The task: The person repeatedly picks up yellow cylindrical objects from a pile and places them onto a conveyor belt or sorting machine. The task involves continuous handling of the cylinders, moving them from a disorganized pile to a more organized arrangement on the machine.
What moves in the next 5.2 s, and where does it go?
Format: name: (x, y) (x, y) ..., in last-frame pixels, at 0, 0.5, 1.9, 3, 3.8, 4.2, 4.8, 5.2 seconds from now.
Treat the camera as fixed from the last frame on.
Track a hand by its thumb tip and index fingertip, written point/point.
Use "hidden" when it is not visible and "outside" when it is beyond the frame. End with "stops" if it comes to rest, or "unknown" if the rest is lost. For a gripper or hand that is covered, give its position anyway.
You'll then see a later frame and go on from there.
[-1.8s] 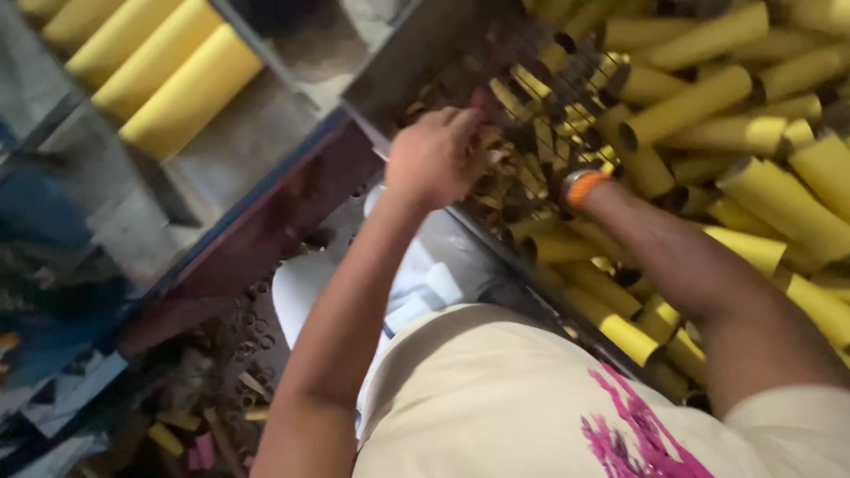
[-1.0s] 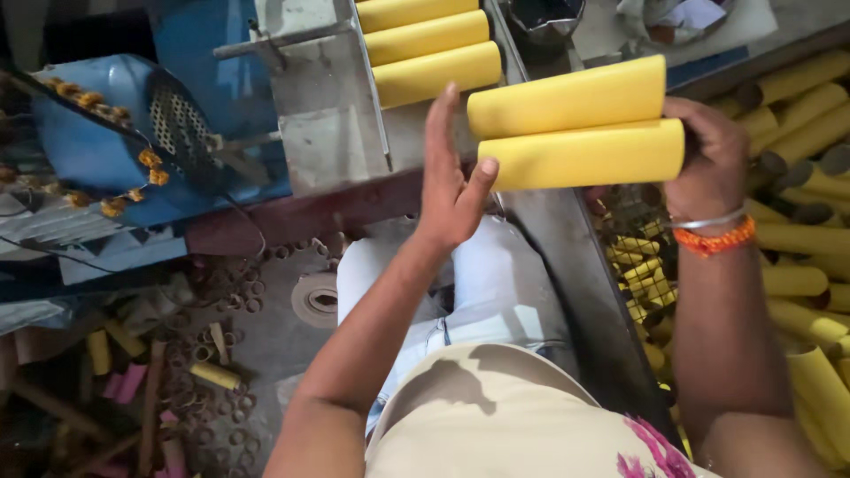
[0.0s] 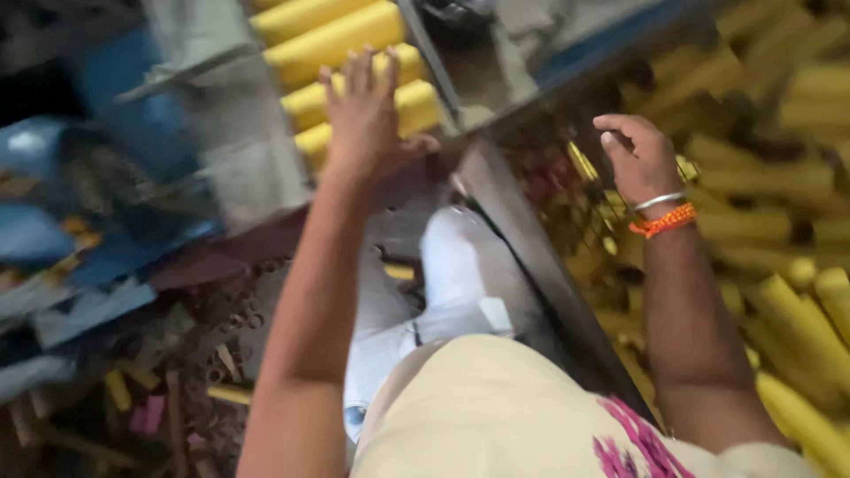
pair of yellow cardboard tubes: (361, 106) outside stops
pair of yellow cardboard tubes: hidden hidden (486, 109) (328, 60) stops
pair of yellow cardboard tubes: hidden hidden hidden hidden hidden (653, 163) (479, 87) (420, 106)
left hand: (429, 143)/(390, 49) (590, 190)/(589, 140) (416, 213)/(368, 165) (566, 194)/(568, 117) (586, 183)/(574, 157) (578, 218)/(577, 131) (357, 155)/(284, 99) (403, 178)/(315, 88)
right hand: (608, 140)/(603, 125) (585, 246)/(593, 234) (554, 95)/(547, 88) (638, 200)/(641, 183) (592, 219)/(589, 196) (733, 156)/(728, 145) (543, 55)/(556, 19) (480, 61)/(479, 30)

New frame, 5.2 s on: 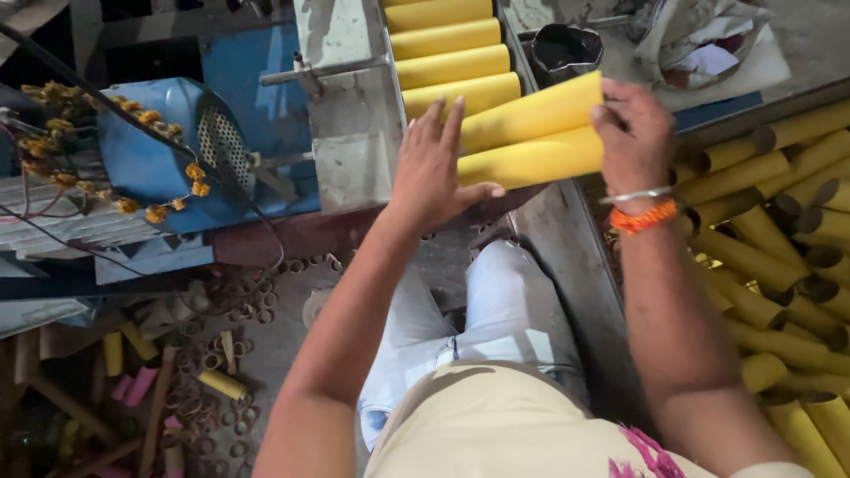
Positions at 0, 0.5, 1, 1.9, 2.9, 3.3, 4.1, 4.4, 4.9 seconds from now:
pair of yellow cardboard tubes: (529, 135) (452, 135) outside stops
pair of yellow cardboard tubes: hidden hidden (679, 289) (763, 218) (486, 131) (448, 128) (431, 43) stops
pair of yellow cardboard tubes: hidden hidden hidden hidden hidden hidden (768, 277) (768, 277) (693, 260)
left hand: (502, 192)/(454, 98) (488, 186)/(485, 104) (643, 282)/(664, 239) (637, 287)/(649, 252) (494, 191)/(472, 102) (452, 179)/(441, 96) (636, 253)/(666, 206) (632, 255)/(657, 210) (639, 257)/(674, 209)
right hand: (593, 111)/(601, 86) (688, 180)/(691, 167) (689, 325)/(713, 322) (807, 239)/outside (549, 108)/(556, 70) (596, 127)/(598, 114) (623, 274)/(614, 258) (626, 263)/(620, 255) (728, 274)/(721, 276)

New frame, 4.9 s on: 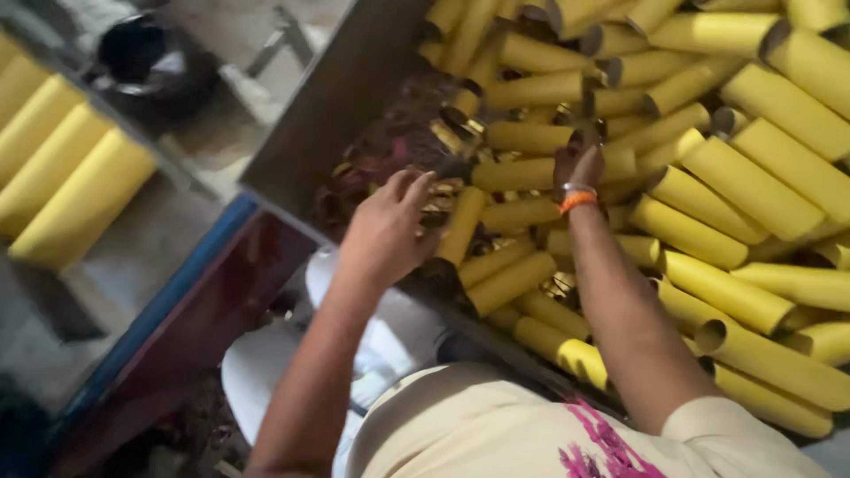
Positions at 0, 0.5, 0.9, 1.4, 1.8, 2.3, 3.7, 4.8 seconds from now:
pair of yellow cardboard tubes: (529, 155) (483, 130) (132, 231) (149, 222) (114, 234) stops
yellow cardboard tube: hidden hidden hidden hidden (590, 186) (576, 190) (173, 251) (139, 206)
left hand: (438, 235)/(433, 171) (406, 254)/(374, 196) (196, 291)/(71, 262) (227, 258)/(130, 192) (417, 240)/(391, 169) (434, 239)/(427, 186) (282, 387)/(250, 367) (326, 361)/(305, 342)
right hand: (576, 135)/(573, 138) (574, 82)/(578, 38) (266, 94)/(243, 54) (316, 152)/(309, 138) (559, 243)/(563, 227) (605, 177)/(619, 142) (192, 274)/(117, 266) (135, 215)/(107, 206)

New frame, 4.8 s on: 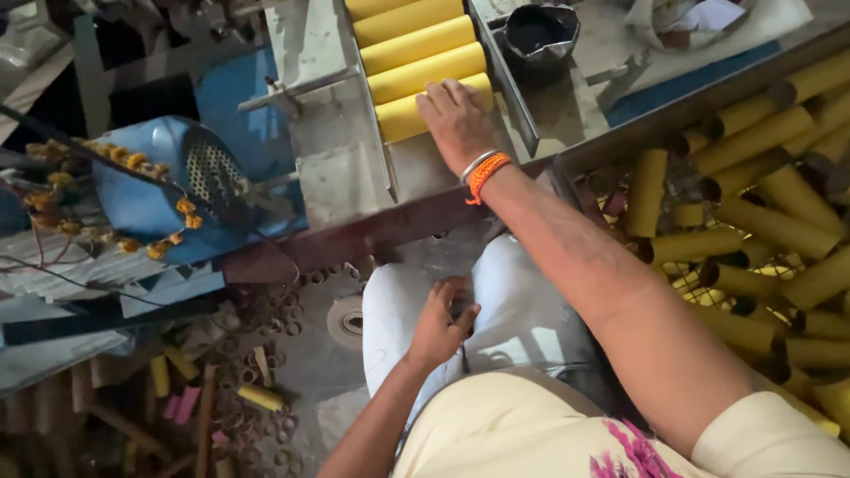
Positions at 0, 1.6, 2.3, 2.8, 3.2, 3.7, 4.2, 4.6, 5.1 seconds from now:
yellow cardboard tube: (434, 109) (410, 19) stops
pair of yellow cardboard tubes: hidden hidden (719, 255) (719, 255) (702, 286) (619, 297) (593, 87) (406, 32) (412, 33)
pair of yellow cardboard tubes: hidden hidden hidden (774, 253) (793, 286) (756, 270) outside (473, 84) (431, 92)
left hand: (476, 308)/(465, 283) (559, 305)/(567, 277) (657, 215)/(677, 183) (630, 228)/(640, 210) (665, 246)/(669, 234) (618, 284)/(613, 277) (506, 68)/(498, 55) (350, 12)/(346, 24) (356, 30)/(359, 37)

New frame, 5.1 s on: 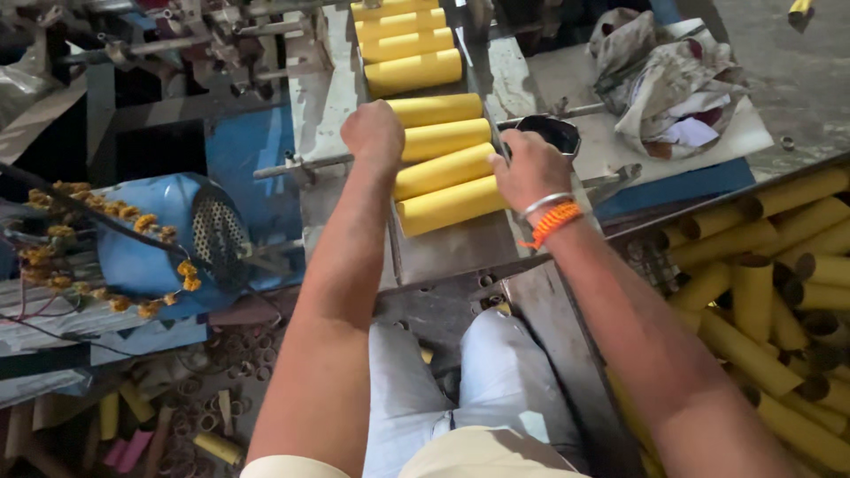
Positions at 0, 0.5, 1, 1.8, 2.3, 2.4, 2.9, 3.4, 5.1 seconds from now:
pair of yellow cardboard tubes: (436, 125) (414, 55) (414, 55) (414, 55) (414, 55) (414, 55) (414, 55) hidden hidden
pair of yellow cardboard tubes: (452, 189) (429, 107) (429, 107) (429, 107) (429, 107) (429, 107) (429, 107) (429, 107) hidden
pair of yellow cardboard tubes: hidden hidden (647, 301) (631, 289) (708, 287) (723, 258) (424, 152) (427, 126) (427, 126)
pair of yellow cardboard tubes: hidden hidden (630, 371) (601, 363) (699, 359) (754, 331) (485, 203) (422, 125) (422, 125)
left hand: (384, 119)/(386, 123) (546, 160)/(528, 156) (588, 307)/(589, 306) (632, 313)/(630, 311) (640, 263)/(660, 261) (613, 230)/(647, 215) (361, 148)/(364, 111) (372, 134)/(394, 108) (458, 390)/(455, 377)
right hand: (493, 156)/(504, 136) (704, 334)/(710, 320) (647, 421)/(645, 410) (603, 354)/(604, 353) (738, 349)/(727, 347) (819, 344)/(819, 332) (545, 181)/(549, 161) (654, 229)/(656, 219) (794, 257)/(810, 231)

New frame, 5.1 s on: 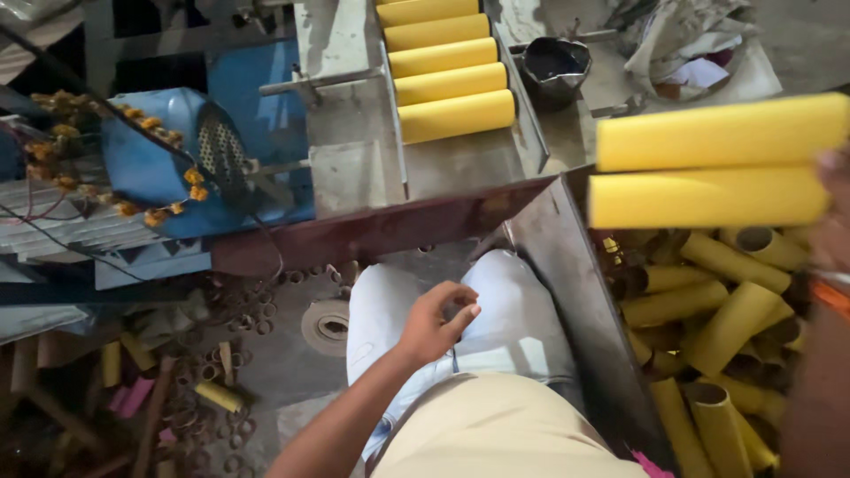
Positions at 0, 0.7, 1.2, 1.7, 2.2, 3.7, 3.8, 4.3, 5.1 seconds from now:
pair of yellow cardboard tubes: (715, 165) (450, 40) stops
pair of yellow cardboard tubes: hidden hidden hidden hidden (620, 275) (679, 193) (711, 137) (473, 117) (469, 74)
left hand: (475, 311)/(472, 301) (456, 314)/(451, 318) (413, 284)/(408, 266) (587, 257)/(596, 234) (653, 255)/(663, 219) (627, 248)/(631, 206) (613, 215)/(597, 145) (471, 160)/(459, 98) (650, 237)/(643, 206)
right hand: (807, 167)/(823, 140) (558, 95)/(562, 93) (625, 295)/(621, 278) (596, 268)/(591, 251) (662, 263)/(664, 245) (756, 176)/(753, 175) (802, 133)/(809, 121) (588, 107)/(590, 101) (635, 288)/(632, 284)

